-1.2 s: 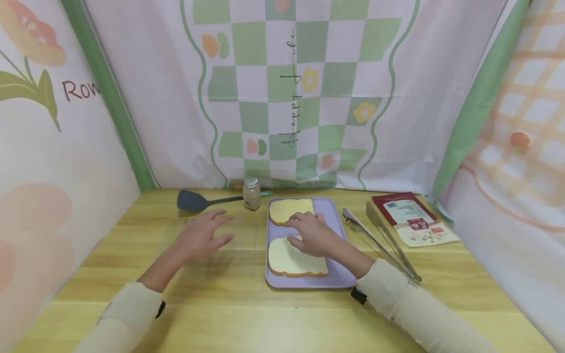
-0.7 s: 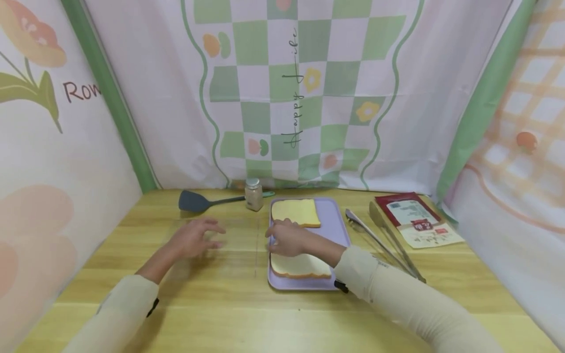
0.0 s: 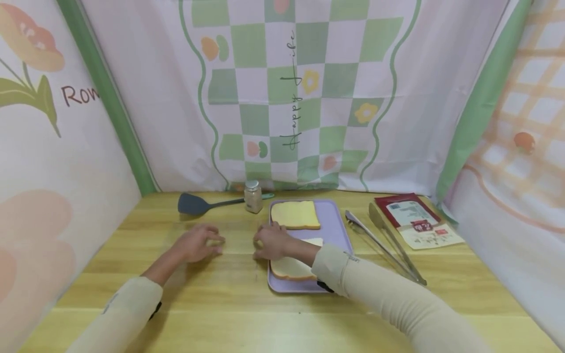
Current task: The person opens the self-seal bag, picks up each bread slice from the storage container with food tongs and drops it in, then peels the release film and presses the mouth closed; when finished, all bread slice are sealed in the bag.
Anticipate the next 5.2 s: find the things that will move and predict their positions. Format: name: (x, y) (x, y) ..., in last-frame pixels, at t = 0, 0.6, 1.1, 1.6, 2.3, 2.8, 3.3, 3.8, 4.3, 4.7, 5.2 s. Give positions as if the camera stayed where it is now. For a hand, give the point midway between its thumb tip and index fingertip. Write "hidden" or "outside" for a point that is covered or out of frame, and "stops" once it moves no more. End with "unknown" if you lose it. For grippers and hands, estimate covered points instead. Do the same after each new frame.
left hand: (235, 246) (233, 246) (231, 240) (229, 238) (226, 235) (224, 229) (227, 230) (225, 227) stops
right hand: (266, 254) (265, 255) (264, 256) (252, 242) (252, 243) (257, 259) (249, 255) (246, 256) (236, 254) stops

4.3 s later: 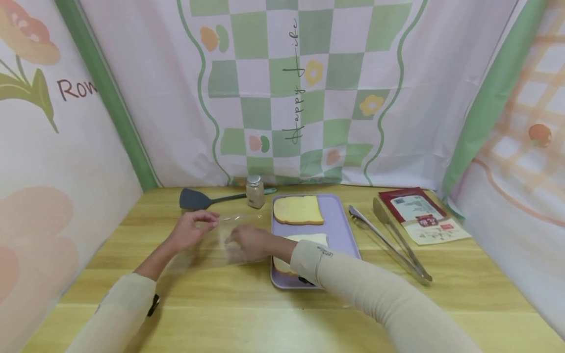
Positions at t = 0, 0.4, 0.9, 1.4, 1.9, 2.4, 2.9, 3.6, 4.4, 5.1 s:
left hand: (227, 224) (228, 224) (227, 222) (229, 221) (217, 234) (213, 238) (213, 236) (209, 235) (209, 235) (218, 234)
right hand: (238, 251) (239, 253) (241, 254) (240, 252) (238, 249) (240, 249) (241, 253) (244, 253) (246, 240) (246, 244)

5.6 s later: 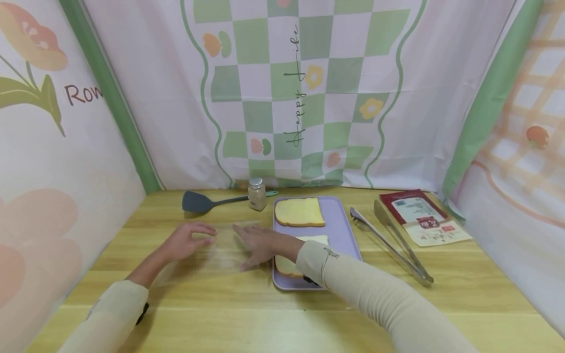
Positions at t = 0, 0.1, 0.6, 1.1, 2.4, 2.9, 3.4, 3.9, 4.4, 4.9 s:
right hand: (247, 247) (248, 247) (248, 251) (248, 256) (248, 249) (260, 247) (283, 240) (304, 238) (335, 232) (368, 231)

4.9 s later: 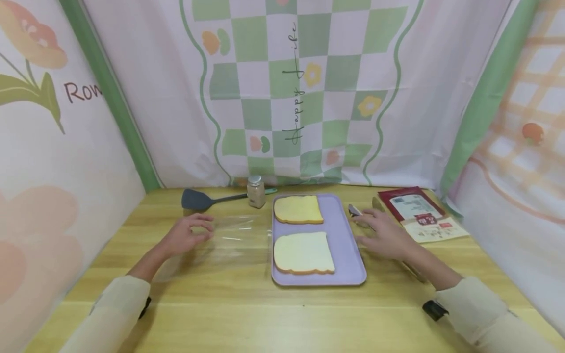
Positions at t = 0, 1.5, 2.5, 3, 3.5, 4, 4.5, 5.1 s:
metal food tongs: (393, 239) (394, 235) (381, 241) (383, 245) (384, 251) (382, 250) (380, 247) (374, 243)
right hand: (366, 228) (391, 230) (376, 231) (380, 235) (384, 242) (379, 243) (377, 243) (371, 242)

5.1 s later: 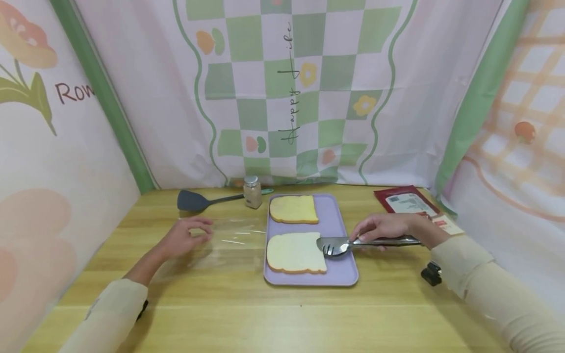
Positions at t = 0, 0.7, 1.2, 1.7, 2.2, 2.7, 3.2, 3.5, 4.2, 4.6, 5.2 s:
metal food tongs: (370, 242) (376, 242) (378, 240) (376, 236) (363, 235) (352, 240) (337, 242) (330, 242) (318, 241) (310, 243) (295, 243)
pale bread slice: (296, 253) (305, 252) (309, 251) (304, 241) (291, 231) (277, 242) (264, 243) (257, 243) (245, 242) (238, 243) (226, 243)
right hand: (367, 241) (375, 241) (378, 239) (376, 234) (364, 231) (350, 238) (336, 239) (328, 238) (316, 236) (308, 238) (294, 239)

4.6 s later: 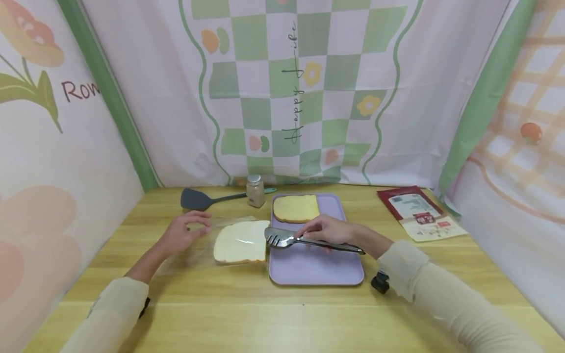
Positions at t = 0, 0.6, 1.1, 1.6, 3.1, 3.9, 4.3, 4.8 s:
metal food tongs: (313, 242) (297, 242) (292, 243) (291, 243) (282, 239) (284, 240) (287, 237) (297, 237)
pale bread slice: (241, 242) (229, 242) (224, 241) (224, 237) (217, 236) (219, 244) stops
right hand: (311, 238) (296, 239) (291, 237) (289, 236) (281, 232) (283, 236) (287, 233) (300, 234)

